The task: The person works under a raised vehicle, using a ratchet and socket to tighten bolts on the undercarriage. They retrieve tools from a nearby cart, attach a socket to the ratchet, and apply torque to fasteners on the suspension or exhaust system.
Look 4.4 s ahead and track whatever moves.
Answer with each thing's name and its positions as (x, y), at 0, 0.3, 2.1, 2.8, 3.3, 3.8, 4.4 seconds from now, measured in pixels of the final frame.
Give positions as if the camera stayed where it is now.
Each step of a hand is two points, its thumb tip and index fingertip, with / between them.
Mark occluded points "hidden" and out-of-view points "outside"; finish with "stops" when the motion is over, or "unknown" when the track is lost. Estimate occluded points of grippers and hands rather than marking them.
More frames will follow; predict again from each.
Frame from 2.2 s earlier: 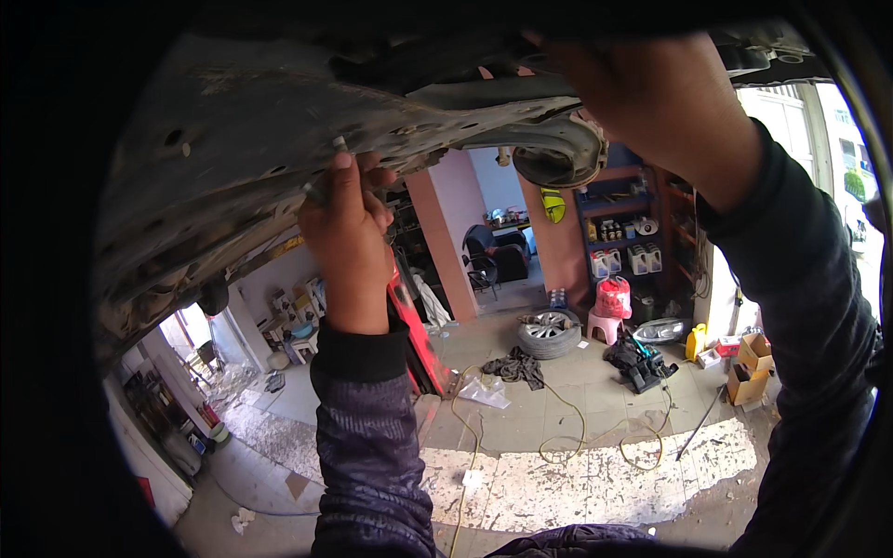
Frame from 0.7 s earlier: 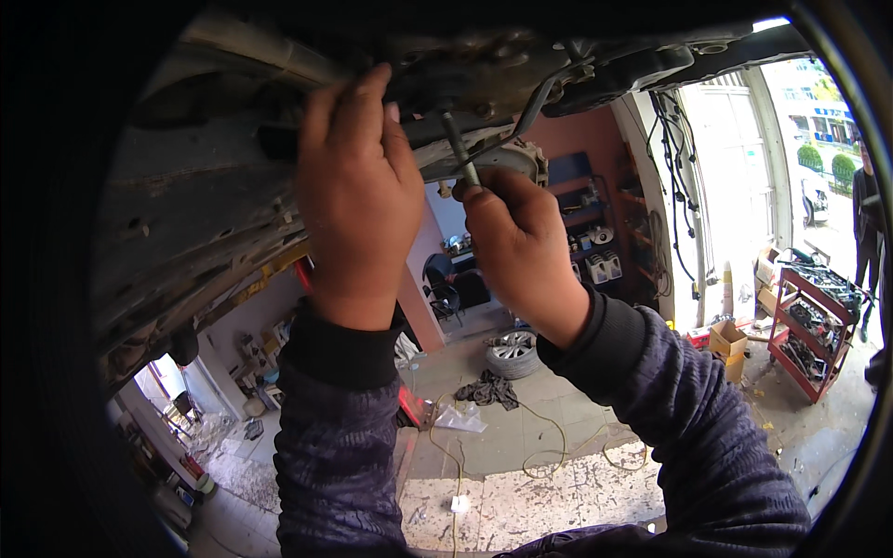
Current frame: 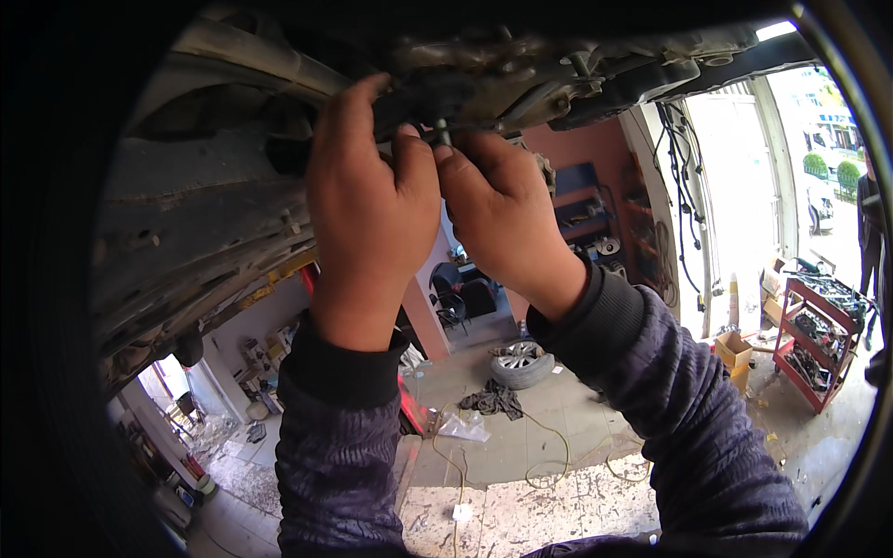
silver threaded bolt: (444, 137) hidden hidden (389, 178) (401, 165) (392, 160) (389, 153)
left hand: (403, 129)/(388, 82) (426, 121)/(393, 80) (447, 103)/(423, 66) (419, 103)/(332, 142) (412, 99)/(338, 142) (414, 94)/(352, 139) (417, 93)/(355, 136)
right hand: (440, 150)/(437, 171) (441, 155)/(439, 177) (407, 173)/(418, 160) (386, 175)/(371, 192) (413, 163)/(388, 186) (406, 160)/(382, 175) (406, 151)/(369, 181)

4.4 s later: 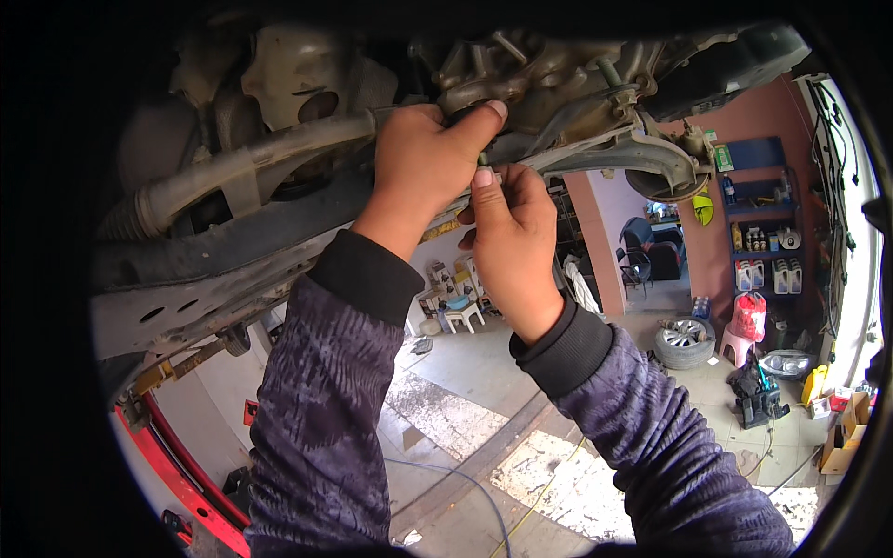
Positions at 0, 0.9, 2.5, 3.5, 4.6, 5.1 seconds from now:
right hand: (491, 163)/(474, 182) (512, 166)/(466, 192) outside unknown

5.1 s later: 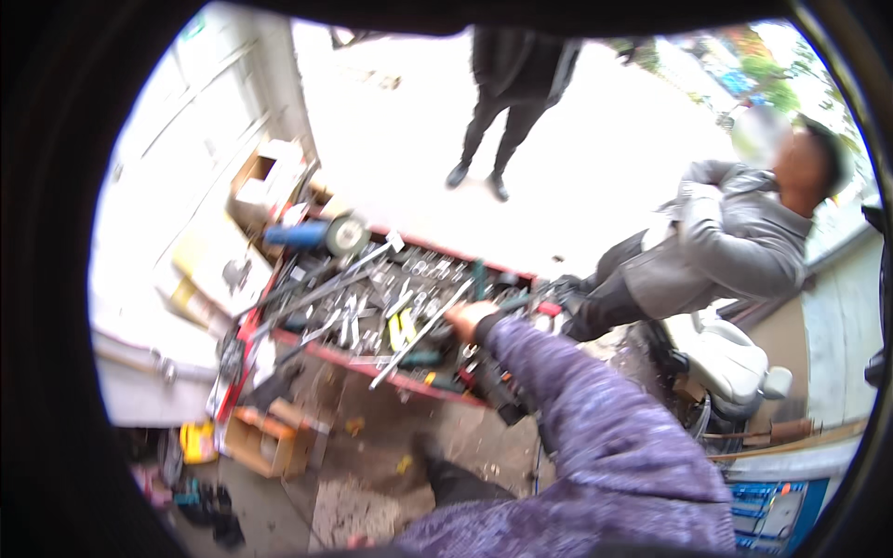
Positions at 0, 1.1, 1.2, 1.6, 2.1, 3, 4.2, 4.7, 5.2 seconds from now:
ratchet wrench with dark green grip: (479, 283) (479, 283) (479, 283) (468, 299) (508, 345) (359, 496) outside outside hidden
chrome extension bar with socket: hidden (344, 544) (346, 546) (342, 490) (400, 424) (359, 520) outside outside hidden
left hand: (372, 538)/(365, 532) (361, 538)/(355, 544) (363, 540)/(355, 549) (357, 483)/(348, 486) (401, 420)/(392, 417) (331, 507)/(351, 511) outside outside unknown
right hand: (459, 323)/(454, 315) (432, 350)/(429, 344) (443, 325)/(437, 319) (449, 316)/(442, 312) (491, 367)/(489, 361) (376, 519)/(371, 508) outside outside unknown

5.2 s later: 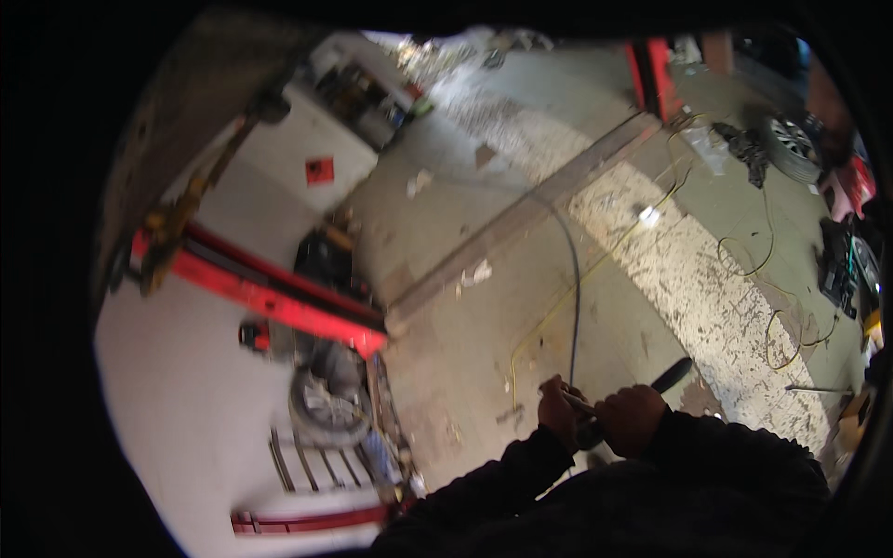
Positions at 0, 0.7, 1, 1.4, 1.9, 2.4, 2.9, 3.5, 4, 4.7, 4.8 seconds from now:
ratchet wrench with dark green grip: (639, 399) (640, 227) (596, 234) (639, 290) (658, 271) (851, 298) hidden hidden hidden hidden hidden
chrome extension bar with socket: (575, 403) (584, 142) (594, 152) (593, 155) (640, 74) hidden hidden hidden hidden hidden hidden
left hand: (556, 374)/(569, 389) (555, 92)/(572, 116) (582, 75)/(592, 114) (593, 67)/(603, 112) outside/(642, 9) unknown
right hand: (607, 426)/(608, 418) (620, 246)/(635, 247) (590, 234)/(614, 240) (581, 240)/(606, 240) (609, 192)/(649, 199) (752, 159)/(808, 162) unknown

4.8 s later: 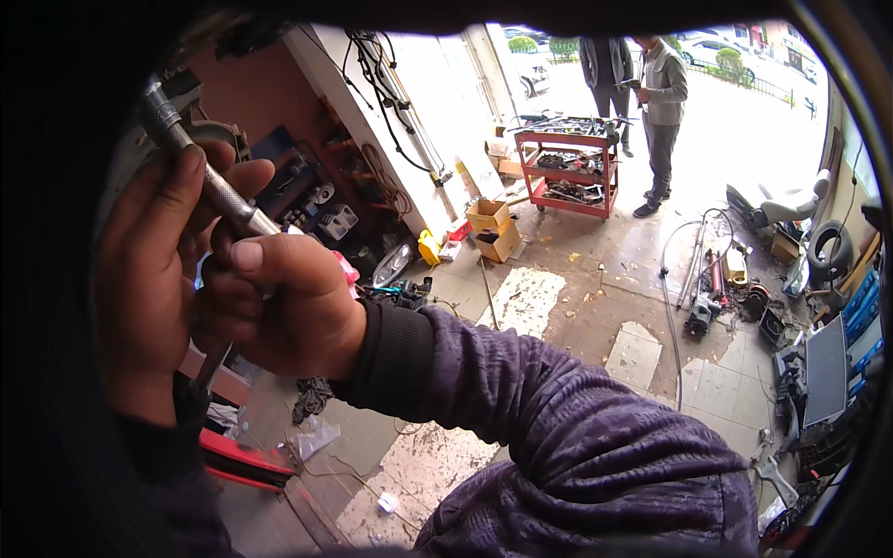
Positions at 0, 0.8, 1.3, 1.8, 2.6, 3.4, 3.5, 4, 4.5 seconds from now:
ratchet wrench with dark green grip: (223, 346) (272, 266) (235, 305) (290, 240) (249, 309) (246, 276) (268, 258) (292, 246) (278, 214)
chrome extension bar with socket: (209, 177) (204, 185) (207, 172) (211, 162) (219, 152) (185, 147) (190, 147) (197, 152) (180, 159)
left hand: (174, 152)/(215, 149) (183, 159)/(222, 158) (196, 157)/(229, 159) (191, 148)/(235, 144) (207, 149)/(245, 137) (127, 87)/(205, 76) (132, 76)/(198, 75) (182, 47)/(191, 84) (191, 51)/(188, 90)
right hand: (231, 280)/(223, 238) (225, 257)/(239, 231) (238, 284)/(235, 245) (240, 264)/(235, 219) (271, 273)/(262, 245) (255, 286)/(238, 254) (241, 300)/(236, 279) (233, 282)/(239, 257) (232, 259)/(242, 232)

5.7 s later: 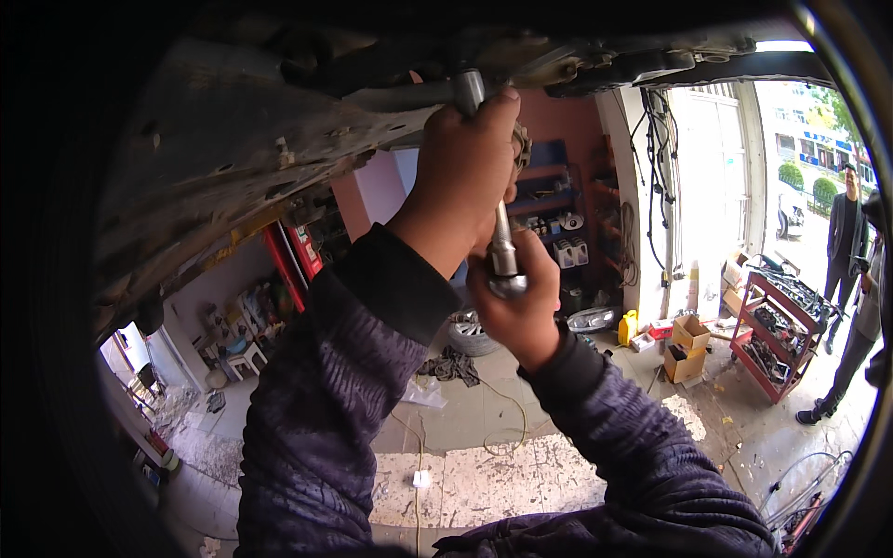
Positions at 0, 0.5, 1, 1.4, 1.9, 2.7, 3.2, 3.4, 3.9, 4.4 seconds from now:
ratchet wrench with dark green grip: (508, 283) (551, 241) (527, 278) (532, 276) (564, 295) (575, 248) (628, 242) stops
chrome extension bar with socket: (488, 174) (489, 168) (497, 170) (499, 172) (566, 191) (617, 139) (613, 140) stops
silver threaded bolt: hidden hidden hidden hidden (587, 45) (603, 41) (596, 40) (598, 39) (600, 42) (605, 48)
left hand: (518, 97)/(504, 121) (522, 97)/(504, 118) (491, 81)/(506, 114) (497, 81)/(503, 111) (580, 114)/(588, 143) (624, 138)/(635, 160) (629, 140)/(632, 158) (621, 142)/(628, 158) (628, 162)/(620, 172) (626, 185)/(631, 196)
right hand: (476, 265)/(489, 256) (501, 248)/(511, 244) (472, 278)/(485, 260) (477, 268)/(489, 257) (534, 270)/(557, 266) (605, 231)/(609, 212) (588, 221)/(596, 217) (590, 226)/(599, 220) (587, 217)/(598, 209) (586, 225)/(593, 212)

